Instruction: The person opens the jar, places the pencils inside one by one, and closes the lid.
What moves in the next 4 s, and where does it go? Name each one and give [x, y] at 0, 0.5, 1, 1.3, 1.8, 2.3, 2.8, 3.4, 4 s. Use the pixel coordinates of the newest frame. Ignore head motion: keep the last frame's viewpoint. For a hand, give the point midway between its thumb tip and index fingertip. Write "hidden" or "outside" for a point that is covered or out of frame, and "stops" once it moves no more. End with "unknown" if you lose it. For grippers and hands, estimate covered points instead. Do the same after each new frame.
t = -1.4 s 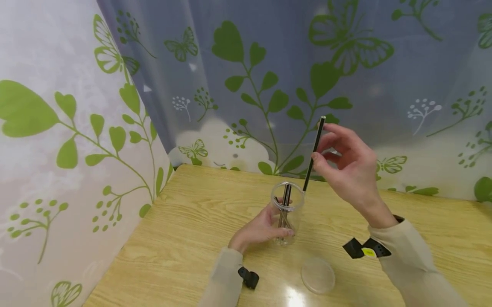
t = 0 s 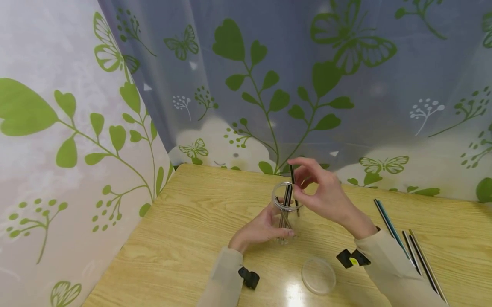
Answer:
black pencil: [294, 189] [293, 197] [291, 204] [289, 209] [287, 215] stops
right hand: [290, 174] [289, 181] [285, 189] [284, 192] [285, 197] [296, 193] [319, 199] [342, 205] [358, 211]

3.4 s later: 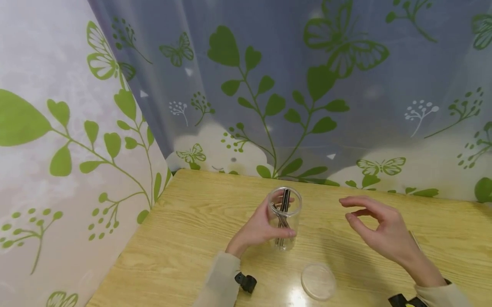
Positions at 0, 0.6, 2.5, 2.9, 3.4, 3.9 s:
yellow pencil: hidden hidden hidden [431, 271] [440, 262] [439, 243]
right hand: [339, 208] [356, 214] unknown

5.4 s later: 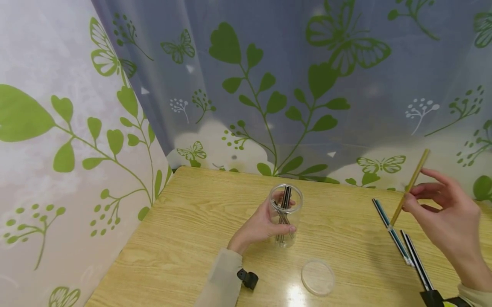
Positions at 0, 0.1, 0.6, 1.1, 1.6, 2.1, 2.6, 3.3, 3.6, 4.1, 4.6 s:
yellow pencil: [409, 189] [407, 188] [394, 175] [382, 167] [361, 163] [339, 159] [315, 162] [303, 173] [302, 176] [298, 184] [291, 203]
right hand: [405, 182] [403, 180] [391, 171] [380, 165] [359, 163] [339, 158] [316, 159] [303, 163] [304, 163] [297, 172] [286, 184]

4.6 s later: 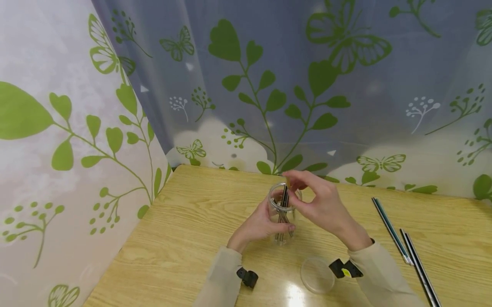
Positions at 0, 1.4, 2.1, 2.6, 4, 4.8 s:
yellow pencil: [291, 202] [287, 212] [286, 215] stops
right hand: [286, 183] [281, 193] [280, 195] [282, 194] [328, 202] [371, 216]

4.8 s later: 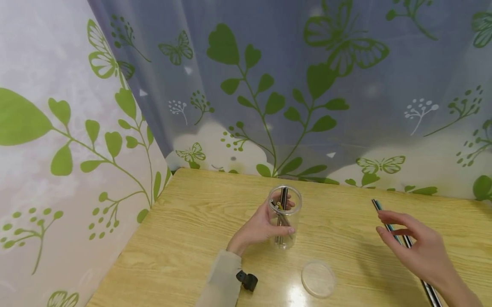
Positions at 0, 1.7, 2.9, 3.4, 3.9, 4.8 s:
black and silver striped pencil: hidden hidden [421, 259] [425, 256] [426, 240] [431, 217]

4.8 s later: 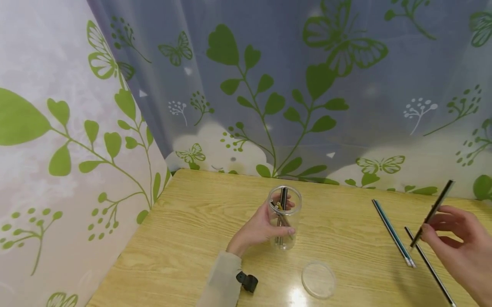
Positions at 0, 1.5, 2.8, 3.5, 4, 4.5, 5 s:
black and silver striped pencil: [431, 215] [423, 211] [381, 183] [360, 169] [336, 171] [309, 183] [298, 190]
right hand: [420, 213] [426, 206] [400, 170] [383, 158] [352, 159] [318, 170] [300, 177]

